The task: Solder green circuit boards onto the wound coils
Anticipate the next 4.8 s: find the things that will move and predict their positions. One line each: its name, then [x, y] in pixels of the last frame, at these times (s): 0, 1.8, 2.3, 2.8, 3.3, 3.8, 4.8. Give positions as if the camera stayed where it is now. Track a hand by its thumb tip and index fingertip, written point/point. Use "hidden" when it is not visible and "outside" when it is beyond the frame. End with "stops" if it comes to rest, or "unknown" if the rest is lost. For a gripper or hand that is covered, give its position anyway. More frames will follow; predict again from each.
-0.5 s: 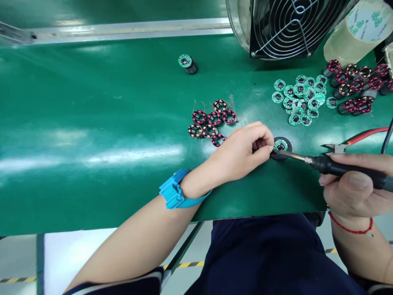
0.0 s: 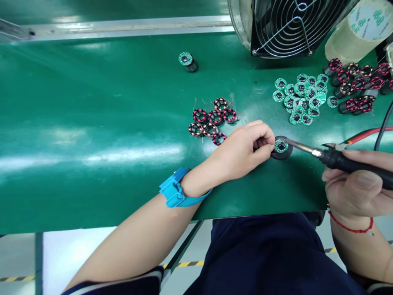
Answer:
soldering iron: [349, 166] [340, 165] [348, 171] [356, 159] [298, 156] [300, 154] [351, 158]
right hand: [351, 175]/[343, 148] [313, 168]/[330, 139] [332, 177]/[327, 158] [321, 160]/[341, 128] [284, 154]/[274, 134] [281, 155]/[279, 129] [321, 162]/[338, 133]

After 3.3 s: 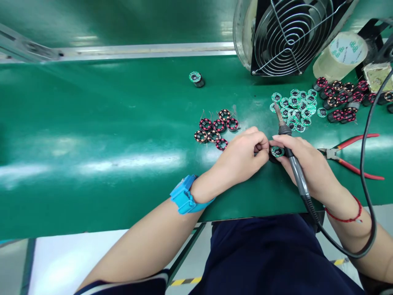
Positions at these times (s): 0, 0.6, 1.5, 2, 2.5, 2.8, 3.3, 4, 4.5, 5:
soldering iron: [292, 159] [294, 157] [334, 159] [334, 167] [337, 155] [296, 150] [312, 154] [320, 161] [299, 162] [320, 166]
wound coil with green board: [276, 152] [282, 150] [280, 146] [278, 145] [278, 146] [277, 147] [287, 152] [301, 156] [291, 154] [179, 79]
left hand: [260, 150]/[265, 156] [266, 152]/[269, 157] [264, 153]/[268, 158] [262, 152]/[267, 158] [263, 153]/[267, 158] [262, 152]/[266, 157] [278, 156]/[283, 152] [287, 152]/[292, 141] [287, 153]/[297, 152] [187, 90]/[187, 87]
right hand: [281, 158]/[271, 140] [278, 159]/[276, 135] [311, 164]/[323, 138] [324, 173]/[317, 157] [320, 163]/[324, 140] [276, 157]/[278, 135] [286, 159]/[295, 140] [290, 165]/[303, 148] [279, 162]/[277, 145] [290, 165]/[305, 140]

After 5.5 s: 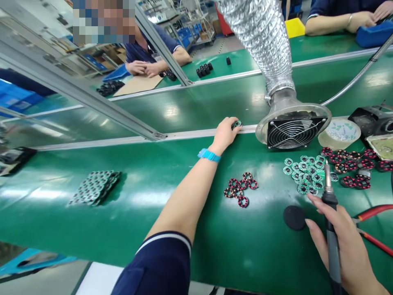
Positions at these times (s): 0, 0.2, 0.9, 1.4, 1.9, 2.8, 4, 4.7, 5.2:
soldering iron: [332, 229] [336, 223] [346, 241] [324, 252] [327, 247] [325, 220] [326, 243] [319, 234] [319, 223]
wound coil with green board: [235, 125] [238, 116] [217, 137] stops
wound coil with green board: [239, 124] [242, 117] [223, 135] stops
red wound coil: [229, 193] [229, 193] [227, 192] [283, 254] [305, 241] [298, 219] [300, 229] [295, 225] [297, 219]
round green circuit board: hidden hidden hidden hidden hidden [290, 165] [298, 229] [295, 227] [299, 218]
left hand: [240, 128]/[240, 124] [241, 119]/[241, 114] [230, 199]/[229, 190] [278, 253]/[295, 250] [300, 234]/[291, 243] [288, 171]/[288, 166] [299, 221]/[296, 201] [289, 222]/[296, 218] [287, 217]/[292, 218]
right hand: [308, 223]/[313, 201] [311, 216]/[316, 194] [322, 229]/[322, 211] [295, 264]/[293, 224] [303, 250]/[298, 230] [306, 225]/[303, 203] [301, 238]/[292, 220] [297, 236]/[297, 212] [297, 225]/[296, 203]

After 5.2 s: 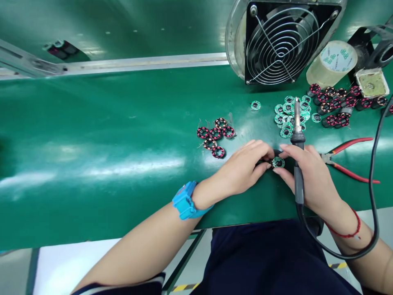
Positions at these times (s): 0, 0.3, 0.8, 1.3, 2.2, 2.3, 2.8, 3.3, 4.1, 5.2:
soldering iron: [298, 162] [298, 161] [297, 165] [300, 166] [329, 174] [333, 175] [334, 185] [336, 174] [299, 174] [329, 173]
left hand: [265, 163]/[271, 163] [271, 162]/[274, 167] [273, 160]/[275, 165] [272, 160]/[275, 164] [266, 160]/[269, 166] [266, 159]/[270, 166] [268, 159]/[269, 166] [267, 159]/[268, 165] [270, 165]/[273, 171] [263, 161]/[267, 167]
right hand: [276, 168]/[276, 148] [274, 170]/[277, 147] [281, 164]/[273, 152] [281, 165]/[276, 150] [304, 171]/[316, 151] [306, 170]/[324, 154] [319, 181]/[314, 172] [313, 174]/[326, 150] [282, 168]/[278, 148] [310, 175]/[319, 151]

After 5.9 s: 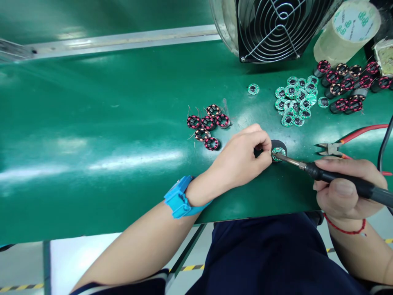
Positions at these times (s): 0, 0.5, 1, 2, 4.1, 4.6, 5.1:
soldering iron: [344, 180] [299, 163] [292, 166] [305, 179] hidden hidden hidden
left hand: [263, 153]/[267, 159] [263, 152]/[267, 158] [265, 162]/[266, 160] [271, 154]/[273, 159] [262, 154]/[266, 160] stops
right hand: [327, 184]/[314, 164] [282, 164]/[276, 138] [272, 163]/[271, 140] [284, 171]/[281, 152] unknown

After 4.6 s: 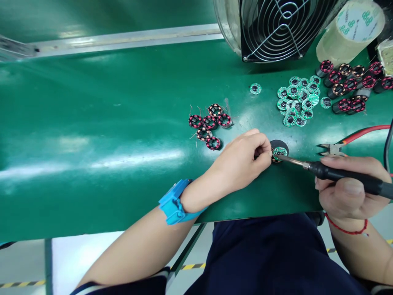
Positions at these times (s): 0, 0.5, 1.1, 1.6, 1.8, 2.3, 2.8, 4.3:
soldering iron: hidden hidden [299, 161] [317, 164] [323, 160] [326, 179] [310, 174] [313, 160]
red wound coil: [278, 157] [278, 156] [276, 157] [276, 155] [272, 148] [284, 159] [267, 133] [177, 87]
round green circuit board: [280, 153] [280, 153] [278, 156] [291, 157] [296, 154] [297, 166] [271, 132] [173, 81]
red wound coil: [195, 121] [195, 121] [195, 121] [195, 121] [195, 121] [195, 121] [195, 121] [288, 146]
left hand: [264, 154]/[267, 160] [263, 153]/[266, 160] [264, 154]/[267, 160] [278, 160]/[283, 156] [281, 158]/[279, 153] [291, 154]/[296, 149] [266, 137]/[271, 122] [265, 124]/[265, 114]

